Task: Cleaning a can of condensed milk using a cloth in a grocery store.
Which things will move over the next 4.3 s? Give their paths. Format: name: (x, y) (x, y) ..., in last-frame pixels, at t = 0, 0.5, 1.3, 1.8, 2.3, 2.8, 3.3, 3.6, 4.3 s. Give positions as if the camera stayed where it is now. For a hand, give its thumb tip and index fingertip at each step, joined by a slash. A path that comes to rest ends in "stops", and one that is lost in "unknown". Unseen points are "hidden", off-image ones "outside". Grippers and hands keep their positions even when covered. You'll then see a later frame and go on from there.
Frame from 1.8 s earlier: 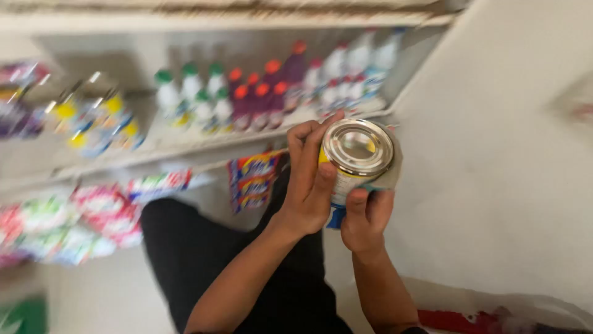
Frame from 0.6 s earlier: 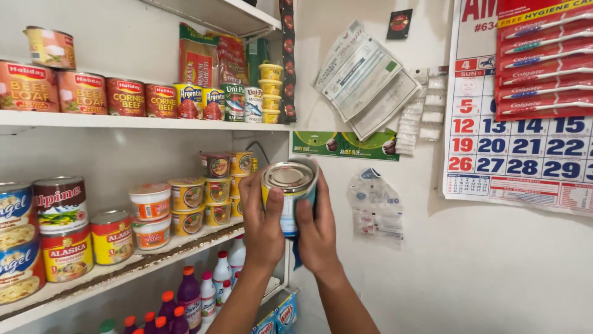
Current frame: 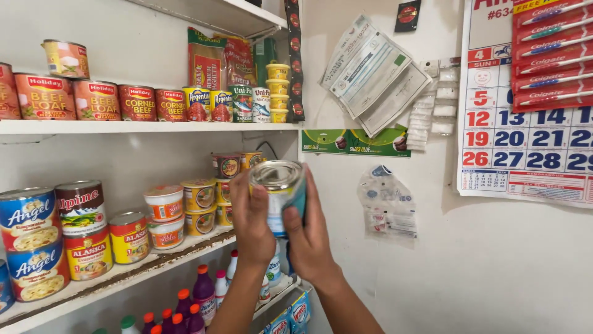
Cow Bell condensed milk can: (277, 193) (276, 191) (275, 202) outside outside outside outside outside outside
blue and grey cloth: (296, 199) (292, 197) (297, 211) outside outside outside outside outside outside
left hand: (257, 189)/(266, 169) (252, 188)/(270, 169) (257, 195)/(270, 174) outside/(204, 312) outside outside outside outside outside
right hand: (290, 209)/(301, 169) (283, 210)/(303, 166) (289, 223)/(305, 176) (259, 330)/(235, 303) outside outside outside outside outside

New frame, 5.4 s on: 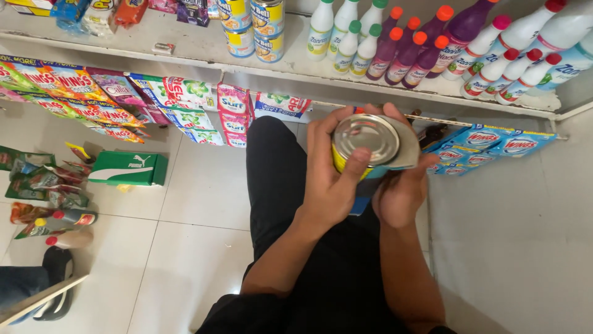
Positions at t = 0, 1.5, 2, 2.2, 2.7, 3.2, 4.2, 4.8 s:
Cow Bell condensed milk can: (364, 148) (358, 148) (354, 149) (358, 157) (381, 154) (369, 163) (355, 153) (353, 152)
blue and grey cloth: (400, 156) (359, 180) (375, 168) (380, 174) (414, 167) (402, 172) (391, 167) (379, 154)
left hand: (371, 151)/(352, 109) (337, 155)/(338, 114) (323, 147)/(345, 108) (329, 148)/(347, 111) (390, 187)/(366, 120) (362, 177)/(352, 124) (372, 177)/(352, 113) (373, 158)/(362, 112)
right hand: (438, 165)/(387, 108) (377, 179)/(405, 110) (371, 182)/(397, 105) (386, 189)/(395, 108) (420, 186)/(423, 107) (427, 190)/(399, 112) (394, 173)/(379, 135) (378, 174)/(374, 129)

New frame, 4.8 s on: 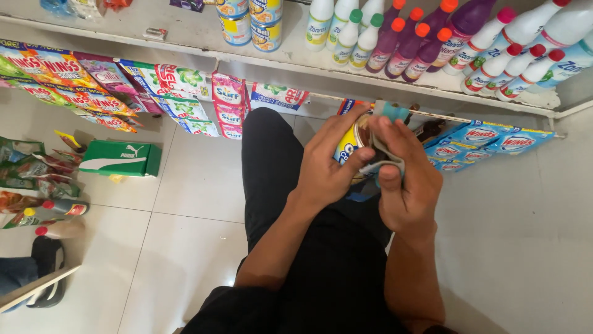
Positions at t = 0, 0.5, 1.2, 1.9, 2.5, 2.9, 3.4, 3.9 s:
Cow Bell condensed milk can: (357, 146) (345, 139) (346, 149) (334, 150) (330, 142) (317, 128) (373, 126) (353, 121)
blue and grey cloth: (385, 148) (376, 135) (368, 124) (357, 126) (351, 119) (347, 138) (405, 149) (391, 131)
left hand: (378, 152)/(367, 104) (364, 151)/(352, 96) (367, 159)/(356, 118) (346, 159)/(339, 113) (329, 138)/(328, 99) (282, 125)/(299, 88) (371, 159)/(346, 92) (340, 137)/(333, 97)
right hand: (384, 169)/(380, 122) (380, 148)/(374, 126) (375, 162)/(352, 137) (366, 178)/(348, 150) (359, 173)/(354, 130) (340, 182)/(345, 135) (407, 156)/(414, 111) (407, 183)/(412, 123)

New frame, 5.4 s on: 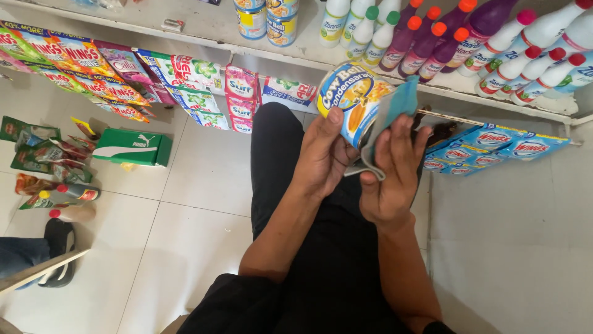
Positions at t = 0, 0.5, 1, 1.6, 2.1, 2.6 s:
Cow Bell condensed milk can: (354, 102) (355, 99) (375, 117) (357, 110) (378, 127) (381, 127)
blue and grey cloth: (389, 119) (384, 120) (418, 119) (395, 154) (414, 157) (392, 180)
left hand: (336, 110)/(352, 113) (336, 114)/(354, 117) (380, 141)/(348, 86) (375, 137)/(338, 77) (391, 162)/(359, 93) (393, 153)/(363, 87)
right hand: (360, 180)/(382, 132) (347, 189)/(371, 139) (419, 165)/(414, 117) (420, 142)/(393, 121) (442, 155)/(420, 113) (416, 185)/(423, 110)

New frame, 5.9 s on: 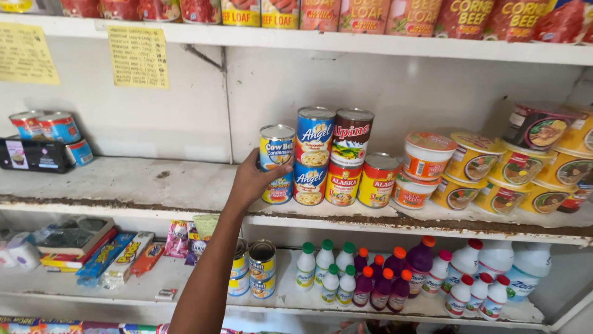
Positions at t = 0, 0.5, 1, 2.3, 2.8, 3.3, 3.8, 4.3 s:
Cow Bell condensed milk can: (277, 150) (278, 153) (285, 132) hidden hidden hidden hidden hidden
blue and grey cloth: hidden hidden (349, 329) outside outside outside outside outside
Cow Bell condensed milk can: (262, 260) (262, 260) (262, 260) (267, 267) (266, 293) (267, 309) outside outside
left hand: (295, 171)/(271, 152) (295, 176)/(266, 155) (294, 193)/(265, 162) (278, 287)/(265, 269) (280, 308)/(263, 301) (285, 322)/(264, 328) outside outside

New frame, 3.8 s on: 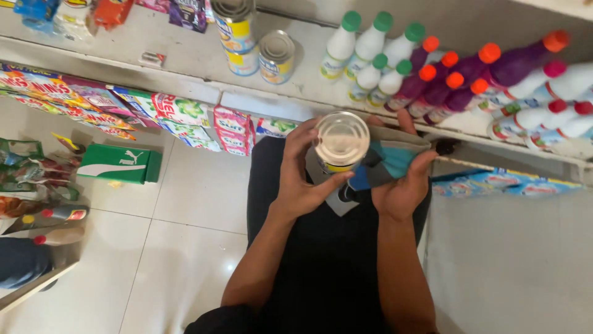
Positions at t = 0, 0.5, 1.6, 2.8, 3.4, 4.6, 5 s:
blue and grey cloth: (385, 160) (394, 254) (394, 316) (438, 296) (415, 300) (400, 314) (408, 323)
Cow Bell condensed milk can: (341, 143) (365, 216) (370, 291) (406, 314) (397, 306) (387, 314) (408, 316)
left hand: (354, 172)/(316, 131) (381, 245)/(326, 170) (378, 310)/(324, 225) outside/(381, 244) (400, 333)/(380, 247) outside/(375, 246) outside/(391, 240)
right hand: (434, 158)/(402, 114) (427, 281)/(434, 167) (369, 297)/(416, 240) (387, 317)/(429, 235) (368, 296)/(426, 242) outside/(423, 240) outside/(442, 249)

